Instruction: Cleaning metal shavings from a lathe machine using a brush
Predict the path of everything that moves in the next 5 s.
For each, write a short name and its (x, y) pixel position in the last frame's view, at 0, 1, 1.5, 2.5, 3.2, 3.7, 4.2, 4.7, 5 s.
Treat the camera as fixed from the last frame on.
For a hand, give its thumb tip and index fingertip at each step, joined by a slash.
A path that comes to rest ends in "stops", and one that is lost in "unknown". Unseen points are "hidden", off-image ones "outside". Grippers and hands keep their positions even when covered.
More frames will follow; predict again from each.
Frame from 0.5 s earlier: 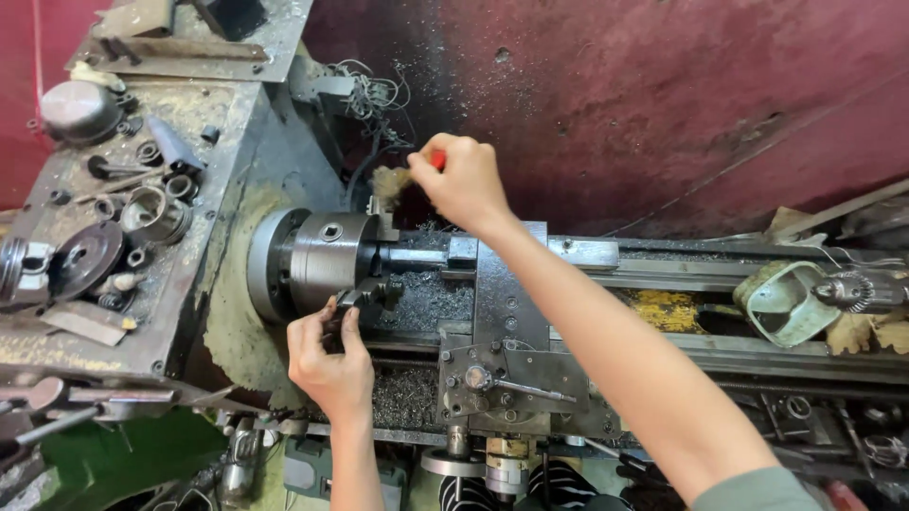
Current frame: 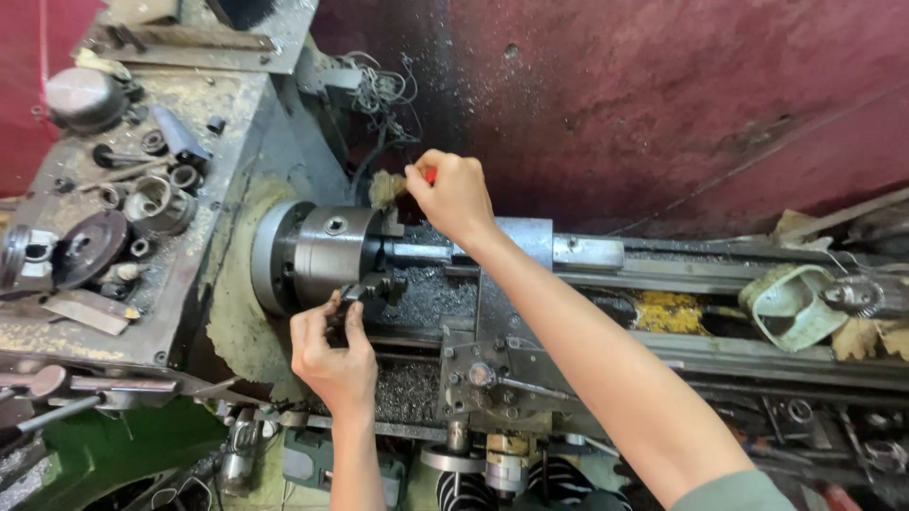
red-handled brush: (408, 180) (414, 183) (413, 199) (390, 217) (351, 231) (319, 275) (312, 269) (322, 258) (330, 241)
small dark metal shaft part: (364, 297) (365, 293) (366, 292) (365, 294) (360, 296) (341, 319) (339, 318) (342, 313) (348, 304)
right hand: (407, 169)/(415, 177) (412, 180)/(412, 179) (411, 195)/(413, 194) (381, 208)/(383, 211) (341, 237)/(347, 232) (313, 282)/(327, 276) (304, 279)/(315, 269) (311, 275)/(336, 264) (321, 257)/(342, 244)

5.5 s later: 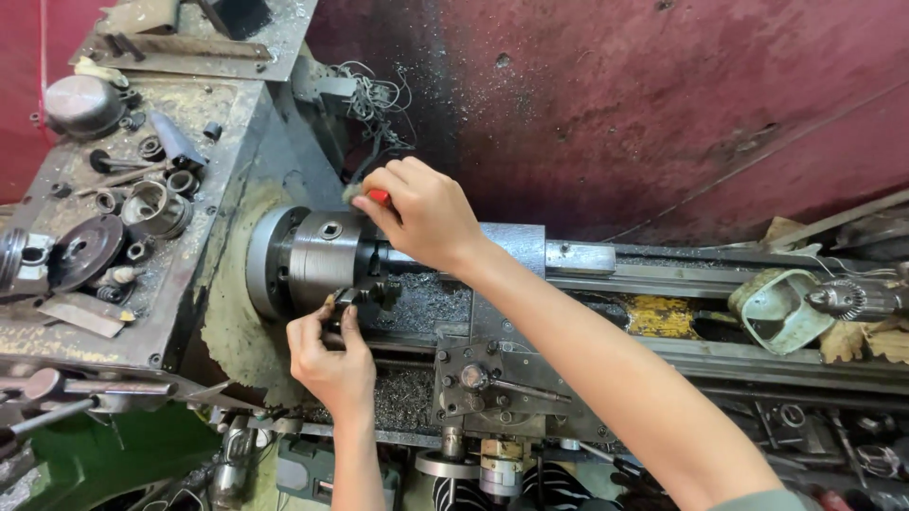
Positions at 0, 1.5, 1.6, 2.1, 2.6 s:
red-handled brush: (365, 194) (326, 238) (329, 227) (321, 224) (311, 230)
small dark metal shaft part: (358, 298) (342, 313) (342, 309) (355, 299) (350, 302)
right hand: (358, 200)/(371, 199) (317, 250)/(328, 239) (321, 238)/(332, 229) (314, 233)/(319, 225) (302, 245)/(309, 236)

